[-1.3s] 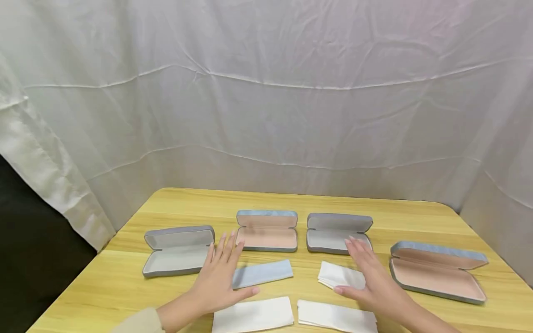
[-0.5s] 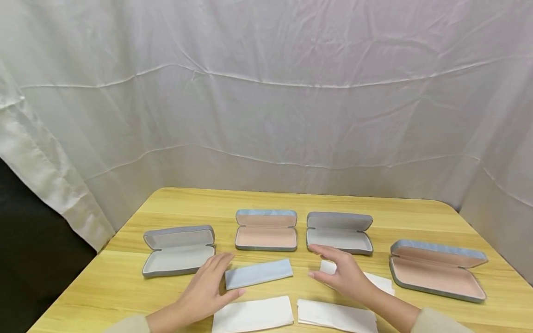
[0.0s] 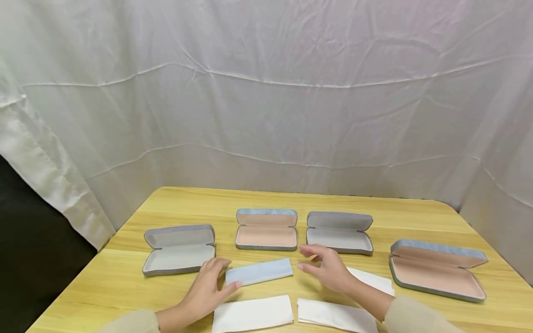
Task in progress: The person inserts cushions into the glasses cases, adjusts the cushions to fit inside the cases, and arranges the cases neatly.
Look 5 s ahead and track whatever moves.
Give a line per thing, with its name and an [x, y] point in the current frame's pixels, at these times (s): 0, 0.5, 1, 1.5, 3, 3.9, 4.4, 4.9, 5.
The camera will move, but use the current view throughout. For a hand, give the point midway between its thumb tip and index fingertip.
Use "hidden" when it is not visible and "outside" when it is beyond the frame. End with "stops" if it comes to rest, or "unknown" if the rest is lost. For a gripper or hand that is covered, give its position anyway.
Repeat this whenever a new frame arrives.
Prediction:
light blue folded cloth: [259, 272] [259, 272] [259, 272] [259, 272] [259, 271] [263, 241] [266, 233] stops
left hand: [239, 271] [239, 275] [239, 275] [239, 276] [238, 271] [237, 244] [241, 233] stops
right hand: [299, 256] [292, 259] [286, 261] [287, 267] [291, 273] [293, 243] [295, 237] stops

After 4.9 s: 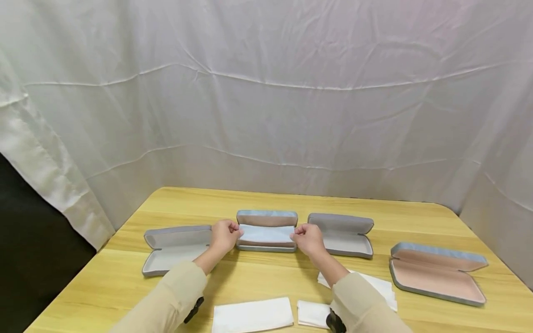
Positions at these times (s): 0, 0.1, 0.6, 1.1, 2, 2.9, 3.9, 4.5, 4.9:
light blue folded cloth: [266, 234] [267, 234] [266, 236] [267, 237] [268, 245] stops
blue glasses case with pink lining: [267, 225] [267, 225] [267, 225] [267, 225] [267, 231] [268, 232] [269, 234] [269, 238] [268, 240]
right hand: [294, 236] [294, 237] [292, 237] [293, 238] [297, 225] [293, 214] [293, 216] [293, 220] [292, 222]

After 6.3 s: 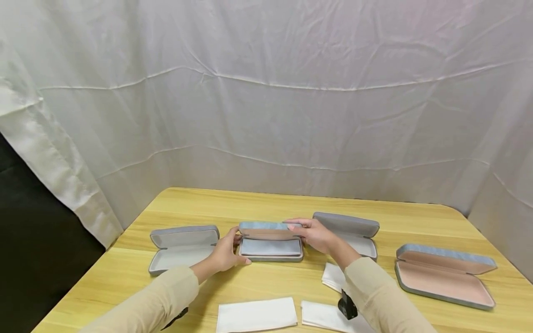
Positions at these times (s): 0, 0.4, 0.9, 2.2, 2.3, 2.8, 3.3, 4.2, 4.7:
left hand: [248, 242] [248, 243] [248, 244] [246, 242] [245, 242] [242, 240] [243, 241] [242, 275] [239, 300]
right hand: [287, 224] [287, 228] [287, 235] [284, 249] [282, 248] [279, 245] [280, 246] [281, 291] [282, 304]

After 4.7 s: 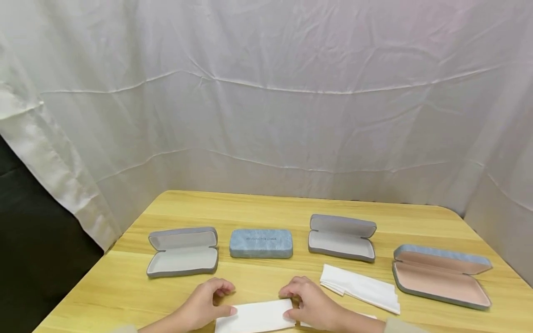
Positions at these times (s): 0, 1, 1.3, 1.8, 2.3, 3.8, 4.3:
white folded cloth: [255, 317] [253, 312] [249, 304] [242, 291] [226, 279] [186, 257] [184, 257]
left hand: [237, 301] [231, 309] [226, 300] [218, 292] [201, 279] [162, 257] [157, 255]
right hand: [280, 305] [286, 305] [281, 302] [273, 284] [257, 271] [221, 255] [216, 255]

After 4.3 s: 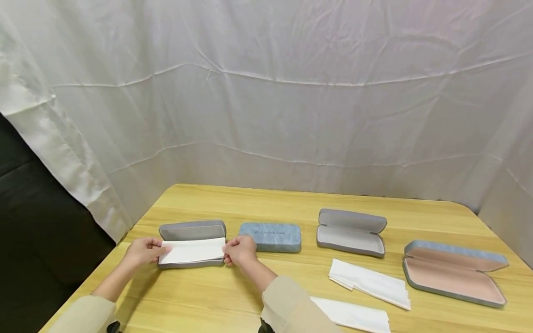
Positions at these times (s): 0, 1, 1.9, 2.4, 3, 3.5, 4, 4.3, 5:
white folded cloth: [193, 251] [194, 253] [195, 253] [196, 255] [195, 254] [195, 262] stops
gray glasses case: [192, 238] [192, 238] [193, 244] [193, 245] [194, 246] [194, 245] [194, 246] [194, 248] [194, 251]
left hand: [167, 248] [166, 249] [167, 251] [168, 254] [169, 253] [171, 257] stops
right hand: [225, 249] [228, 254] [222, 248] [224, 245] [227, 243] [227, 235] [221, 222] stops

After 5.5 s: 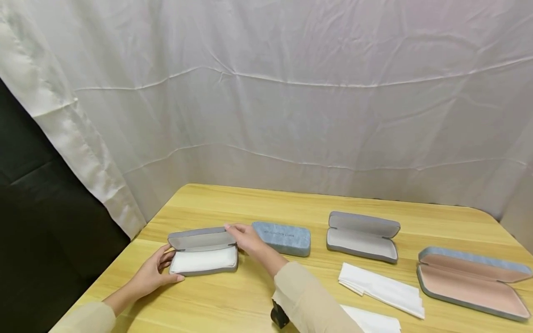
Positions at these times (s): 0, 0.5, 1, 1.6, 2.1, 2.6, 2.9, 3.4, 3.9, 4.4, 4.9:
right hand: [226, 226] [223, 227] [222, 230] [220, 235] [219, 240] [219, 244] [219, 246] [220, 254] [219, 252] [218, 251] [218, 256]

